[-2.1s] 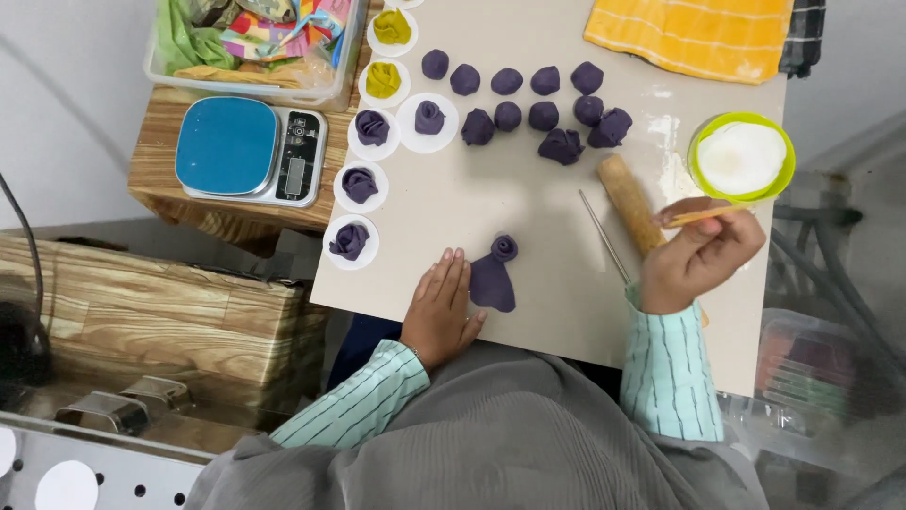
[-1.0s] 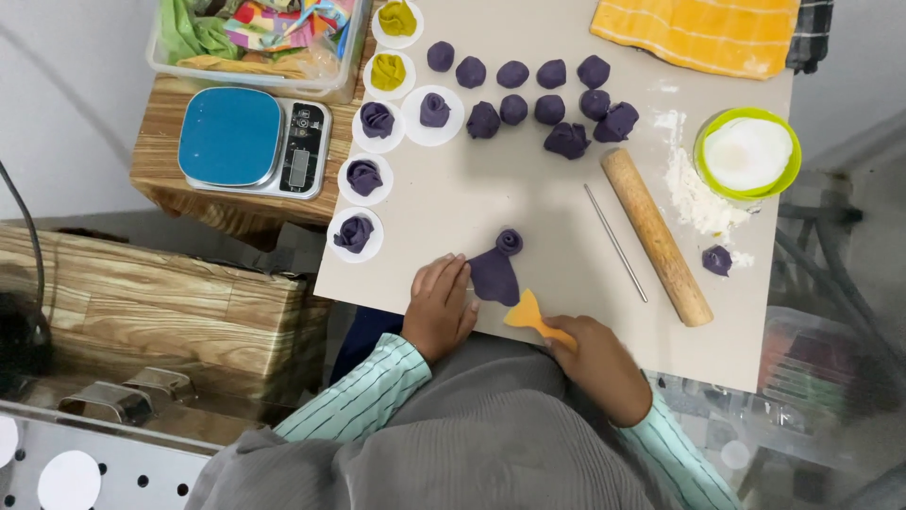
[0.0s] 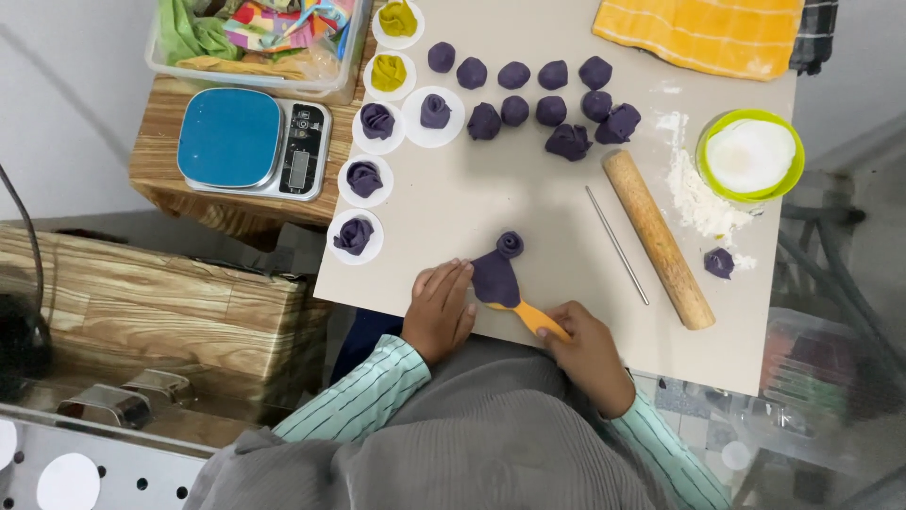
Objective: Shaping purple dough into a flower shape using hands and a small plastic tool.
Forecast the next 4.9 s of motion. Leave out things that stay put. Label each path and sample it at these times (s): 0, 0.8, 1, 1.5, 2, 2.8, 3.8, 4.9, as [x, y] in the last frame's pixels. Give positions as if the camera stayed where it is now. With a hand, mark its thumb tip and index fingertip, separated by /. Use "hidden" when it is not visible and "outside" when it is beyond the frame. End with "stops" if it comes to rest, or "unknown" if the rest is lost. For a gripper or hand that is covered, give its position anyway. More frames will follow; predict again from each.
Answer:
orange plastic scraper: [525, 312] [514, 305] [511, 307] [512, 306] [513, 309] [593, 249] [571, 236] [571, 236]
left hand: [474, 302]/[472, 266] [469, 302]/[463, 261] [464, 296]/[461, 258] [465, 278]/[471, 250] [479, 260]/[474, 237] [475, 268]/[460, 237] [481, 272]/[466, 240] [481, 267]/[469, 245]
right hand: [539, 327]/[546, 318] [516, 307]/[526, 309] [514, 307]/[521, 307] [520, 310]/[525, 310] [526, 313]/[531, 313] [608, 277]/[612, 270] [542, 295]/[550, 278] [526, 285]/[531, 264]

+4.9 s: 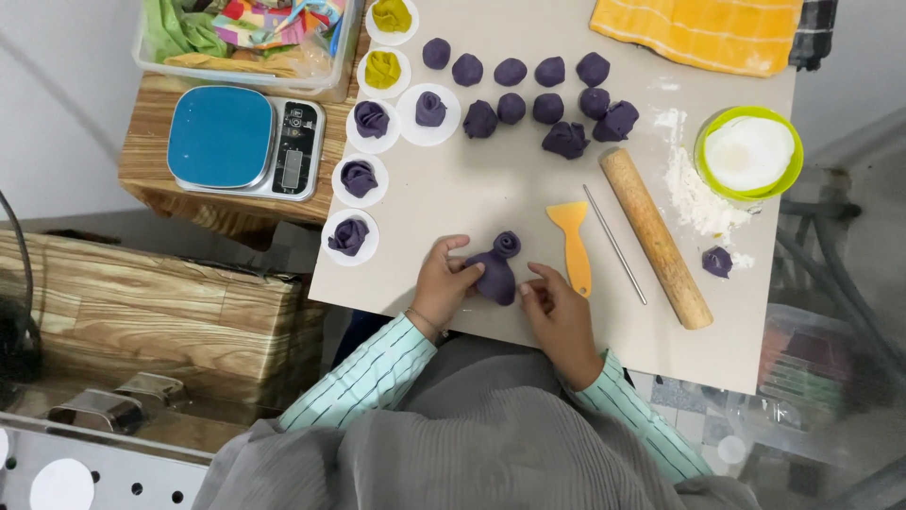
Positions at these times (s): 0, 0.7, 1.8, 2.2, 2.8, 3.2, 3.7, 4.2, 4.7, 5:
purple dough rose with petal: [495, 271] [496, 268] [501, 262] [503, 257] [507, 250] [508, 247] stops
left hand: [480, 268]/[467, 245] [483, 266]/[467, 242] [490, 266]/[487, 244] [488, 264]/[494, 245] [488, 246]/[495, 236] [496, 253]/[496, 235] [497, 244]/[505, 224] [491, 237]/[503, 225] [489, 255]/[470, 226] [513, 279]/[488, 242]
right hand: [526, 287]/[530, 265] [520, 280]/[532, 267] [508, 281]/[522, 260] [516, 274]/[524, 255] [523, 257]/[526, 250] [528, 251]/[525, 246] [530, 242]/[525, 239] [532, 238]/[540, 241] [522, 253]/[521, 242] [514, 259]/[523, 241]

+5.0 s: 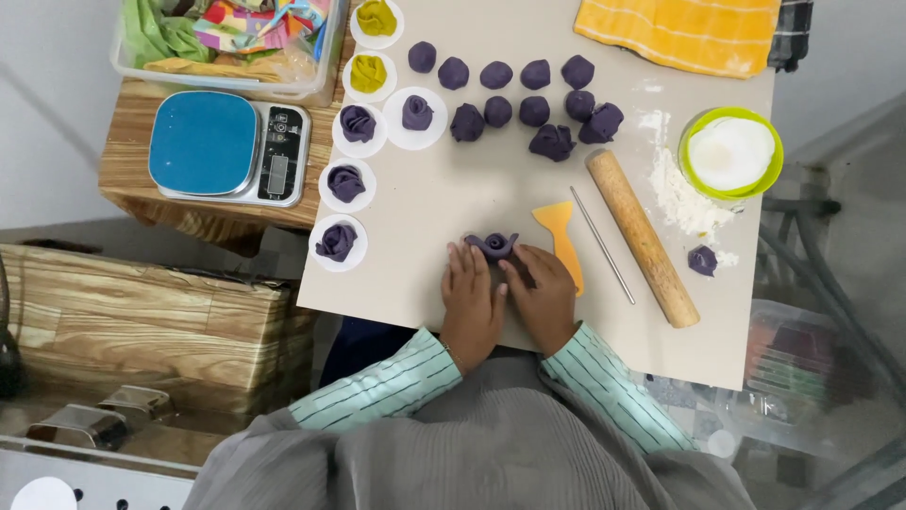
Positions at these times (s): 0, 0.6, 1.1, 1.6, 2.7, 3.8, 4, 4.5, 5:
left hand: [503, 284]/[478, 247] [500, 264]/[479, 231] [502, 260]/[492, 226] [499, 260]/[498, 229] [500, 260]/[500, 234] [494, 250]/[489, 219] [489, 246]/[489, 214] [493, 255]/[479, 227] [495, 254]/[484, 218]

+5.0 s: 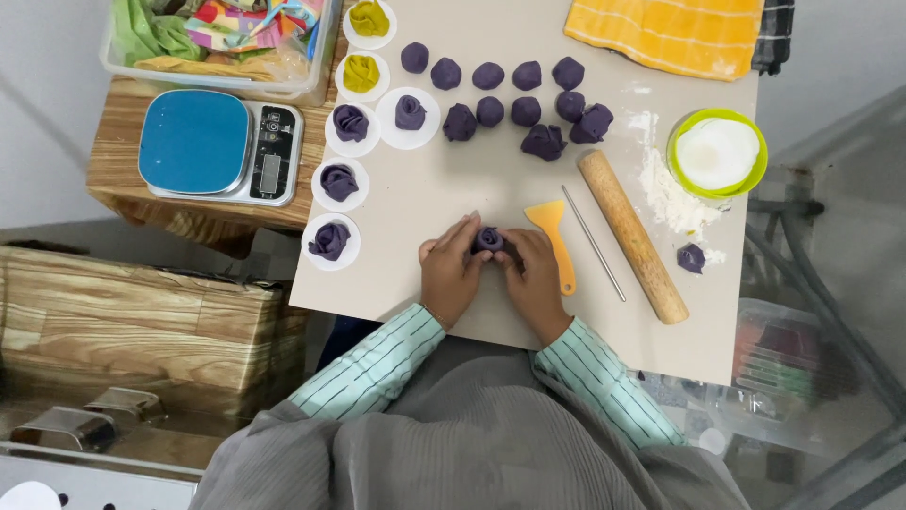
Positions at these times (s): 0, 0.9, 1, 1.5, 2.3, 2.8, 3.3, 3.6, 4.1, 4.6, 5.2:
left hand: [487, 252]/[476, 215] [489, 253]/[493, 208] [490, 254]/[497, 210] [488, 249]/[490, 204] [492, 248]/[487, 224] [480, 240]/[474, 236] [505, 274]/[476, 237] [496, 257]/[477, 227] [496, 249]/[488, 224] [497, 253]/[489, 209] [499, 250]/[498, 210]

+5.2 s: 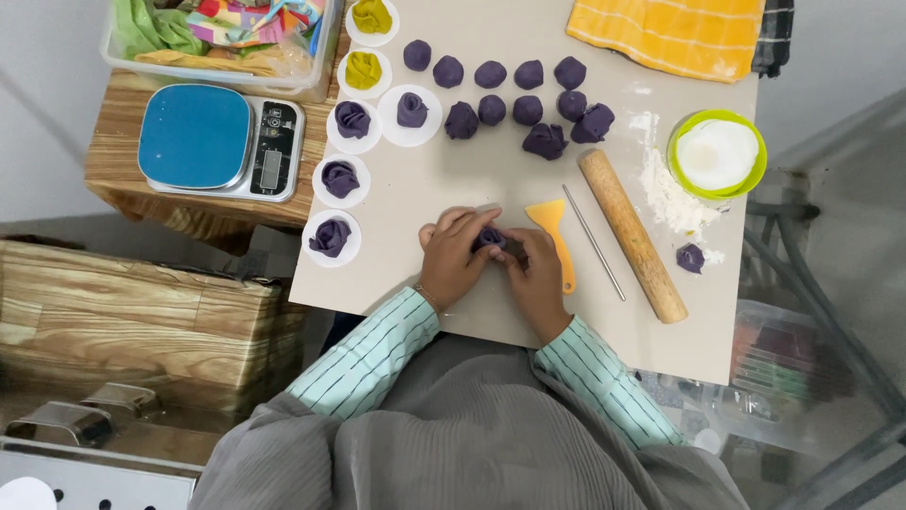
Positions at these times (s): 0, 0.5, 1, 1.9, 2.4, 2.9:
left hand: [500, 247]/[501, 207] [489, 246]/[501, 205] [478, 239]/[494, 210] [487, 254]/[498, 211] [481, 247]/[498, 214] [480, 249]/[492, 211]

